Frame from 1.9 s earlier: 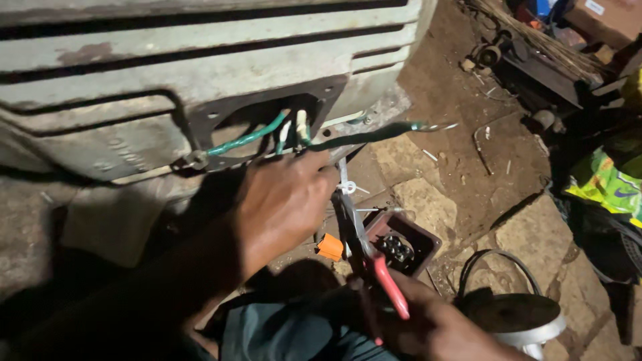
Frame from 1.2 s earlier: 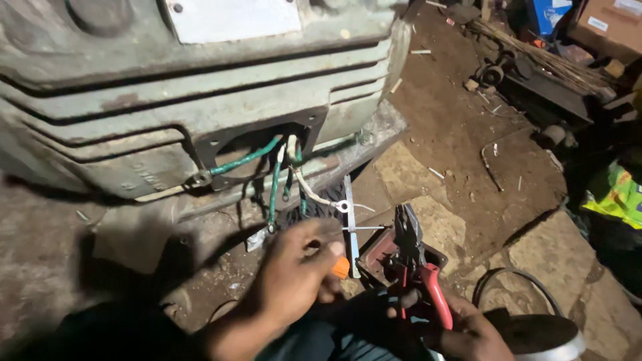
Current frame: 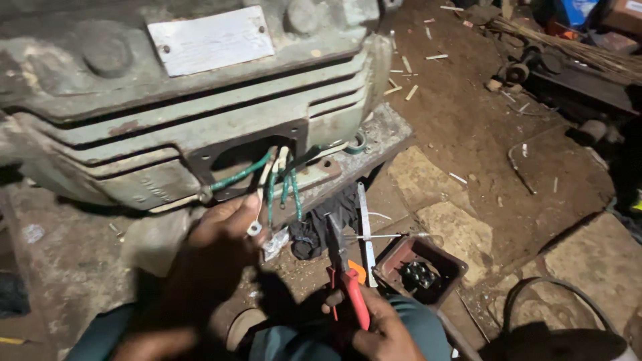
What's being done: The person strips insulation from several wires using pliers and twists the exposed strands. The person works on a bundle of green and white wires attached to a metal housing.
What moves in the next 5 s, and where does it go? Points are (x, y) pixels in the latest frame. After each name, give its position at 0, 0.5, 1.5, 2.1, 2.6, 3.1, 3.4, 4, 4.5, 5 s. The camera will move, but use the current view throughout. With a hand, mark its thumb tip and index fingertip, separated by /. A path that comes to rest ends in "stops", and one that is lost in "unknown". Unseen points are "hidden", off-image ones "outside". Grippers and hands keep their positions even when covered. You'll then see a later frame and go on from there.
red-handled pliers: (345, 271) (340, 270) (302, 252) (312, 283) (292, 257) (299, 252) (303, 248) (323, 251) (339, 267) (328, 264)
white wire: (263, 185) (280, 194) (282, 185) (281, 190) (284, 191) (282, 189) (288, 189) (296, 190) (297, 193) (292, 194)
metal ring terminal: (255, 229) (263, 228) (265, 212) (260, 215) (266, 212) (263, 212) (269, 214) (280, 218) (280, 225) (274, 223)
left hand: (254, 198)/(267, 220) (258, 230)/(276, 230) (256, 218)/(259, 235) (254, 221)/(253, 227) (259, 220)/(264, 237) (258, 220)/(258, 242) (265, 223)/(268, 240) (275, 227)/(282, 236) (277, 232)/(280, 242) (269, 228)/(262, 238)
right hand: (358, 341)/(334, 297) (369, 329)/(336, 284) (303, 288)/(286, 258) (331, 330)/(305, 283) (304, 304)/(276, 267) (304, 292)/(287, 258) (291, 286)/(283, 254) (335, 288)/(318, 271) (360, 322)/(327, 289) (348, 311)/(319, 273)

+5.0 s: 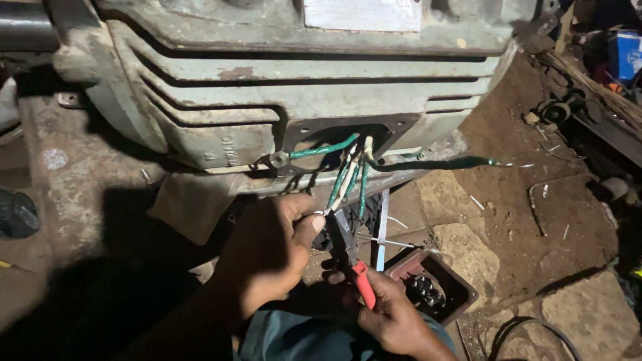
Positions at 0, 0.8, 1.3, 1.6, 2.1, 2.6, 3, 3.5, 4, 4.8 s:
red-handled pliers: (352, 264) (351, 256) (363, 263) (357, 260) (365, 273) (381, 266) (417, 229) (394, 200) (393, 185) (396, 185)
left hand: (320, 218)/(307, 226) (317, 224)/(308, 235) (329, 227)/(324, 233) (323, 221)/(320, 227) (323, 233)/(321, 230) (324, 226)/(322, 211) (323, 221)/(320, 229) (321, 221)/(318, 224) (319, 220)/(316, 225) (324, 224)/(324, 236)
right hand: (364, 317)/(341, 271) (352, 299)/(352, 257) (382, 306)/(359, 264) (379, 319)/(365, 255) (373, 347)/(350, 292) (403, 334)/(377, 276) (473, 242)/(446, 212) (456, 203)/(429, 193) (461, 183)/(425, 181) (471, 184)/(444, 170)

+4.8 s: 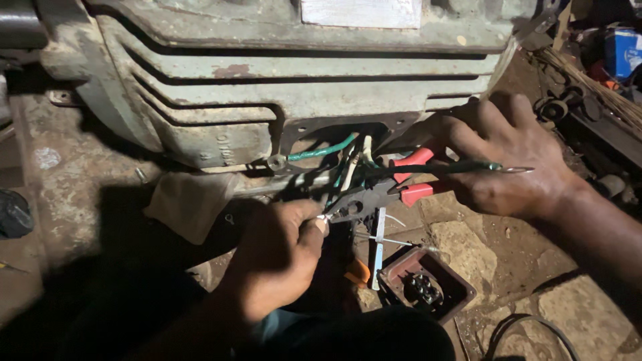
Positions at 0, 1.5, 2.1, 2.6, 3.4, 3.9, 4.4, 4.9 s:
red-handled pliers: (393, 183) (426, 253) (387, 273) (385, 273) (377, 278) (372, 267) (365, 257) (363, 247)
white wire: (348, 175) (352, 184) (353, 192) (352, 190) stops
metal ring terminal: (323, 218) (330, 220) (333, 224) (334, 223) (329, 230) (330, 227) stops
left hand: (321, 224)/(321, 235) (327, 226)/(326, 219) (330, 239)/(326, 228) (334, 226)/(325, 210) (326, 236)/(324, 244) (328, 235)/(328, 229) (328, 243)/(323, 242) (323, 232)/(322, 234)
right hand: (469, 182)/(442, 168) (447, 310)/(419, 274) (426, 347)/(381, 297) (420, 347)/(382, 293) (399, 349)/(384, 295) (393, 345)/(367, 282) (395, 329)/(367, 266) (392, 307)/(364, 251)

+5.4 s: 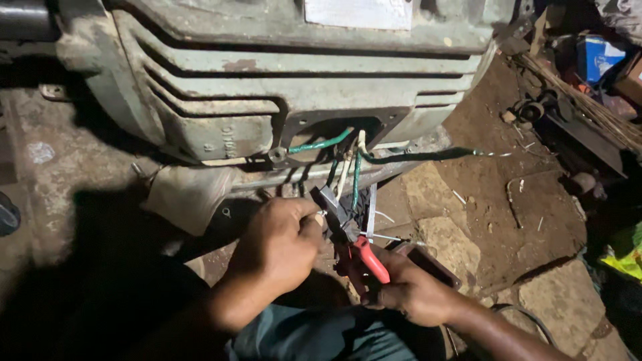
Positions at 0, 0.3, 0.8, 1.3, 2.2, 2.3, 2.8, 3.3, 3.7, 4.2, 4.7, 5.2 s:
red-handled pliers: (354, 241) (356, 244) (354, 248) (360, 267) (349, 270) (348, 269) (340, 278) (340, 290) (318, 294) (333, 290) (325, 306) (332, 318)
white wire: (342, 178) (344, 178) (346, 183) (340, 184) (341, 187) (343, 185) (342, 188) (339, 188) (338, 186) (344, 188) (347, 190) (351, 195)
metal ring terminal: (322, 213) (324, 213) (322, 219) (317, 217) (322, 218) (323, 217) (320, 223) (316, 223) (318, 224) (325, 226) (327, 228) (325, 235)
left hand: (317, 219)/(316, 224) (321, 220)/(316, 234) (316, 224)/(314, 230) (312, 233)/(310, 233) (312, 226)/(314, 236) (319, 219)/(324, 239) (313, 227)/(310, 243) (302, 235)/(297, 248) (329, 189)/(319, 202) (345, 195)/(336, 202) (349, 191)/(344, 207) (352, 194)/(353, 210)
right hand: (378, 304)/(344, 265) (379, 304)/(351, 264) (368, 308)/(343, 267) (382, 339)/(350, 278) (362, 318)/(349, 283) (355, 311)/(337, 288) (340, 330)/(332, 306) (339, 345)/(333, 327) (325, 346)/(310, 300) (340, 348)/(325, 301) (332, 355)/(314, 320) (329, 356)/(315, 328)

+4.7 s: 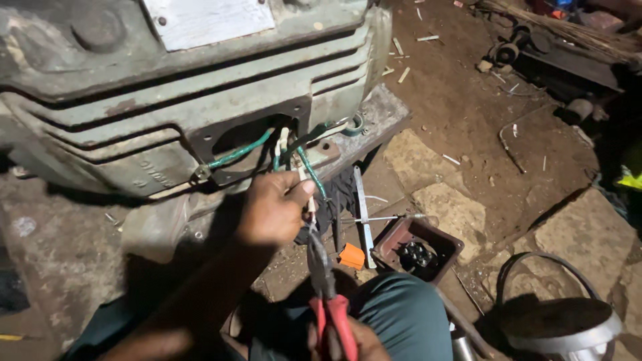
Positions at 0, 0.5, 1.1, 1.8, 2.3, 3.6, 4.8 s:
red-handled pliers: (327, 299) (338, 308) (336, 304) (347, 309) (330, 302) (329, 297) (336, 284)
metal ring terminal: (312, 225) (313, 232) (315, 240) (319, 246) hidden hidden hidden
small clear plastic bag: (154, 229) (154, 229) (154, 229) (154, 229) (154, 229) (169, 219) (151, 223)
left hand: (311, 185)/(313, 201) (311, 187)/(317, 202) (307, 187)/(313, 205) (287, 267)/(288, 260) (133, 241)/(127, 240) (155, 255)/(161, 240) (132, 225)/(131, 231)
right hand: (343, 345)/(319, 315) (342, 345)/(324, 323) (350, 335)/(338, 321) (354, 307)/(344, 321) (330, 294)/(318, 302) (326, 295)/(316, 302) (337, 316)/(330, 286)

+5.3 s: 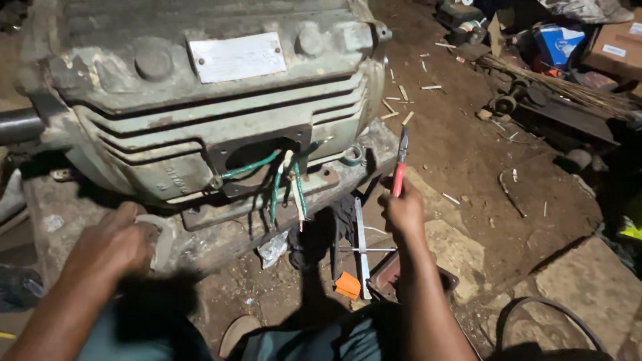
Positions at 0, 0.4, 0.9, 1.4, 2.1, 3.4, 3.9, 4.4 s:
red-handled pliers: (400, 165) (387, 157) (372, 154) (379, 166) stops
white wire: (297, 197) (297, 197) (297, 197) (297, 197) (301, 193) (343, 205) stops
metal ring terminal: hidden hidden hidden (301, 289) (327, 252) (362, 224) (363, 223) (354, 218)
small clear plastic bag: (159, 241) (160, 237) (169, 230) stops
left hand: (154, 244)/(158, 229) (160, 229)/(152, 218) (221, 242)/(230, 243) (304, 285)/(300, 279) (307, 216)/(315, 207) (343, 210)/(343, 208) (342, 209)/(346, 202) (339, 208)/(348, 203)
right hand: (385, 195)/(383, 181) (377, 186)/(386, 172) (375, 169)/(386, 152) (310, 289)/(309, 270) (329, 255)/(328, 252) (369, 230)/(370, 223) (370, 227)/(370, 221) (361, 225)/(363, 216)

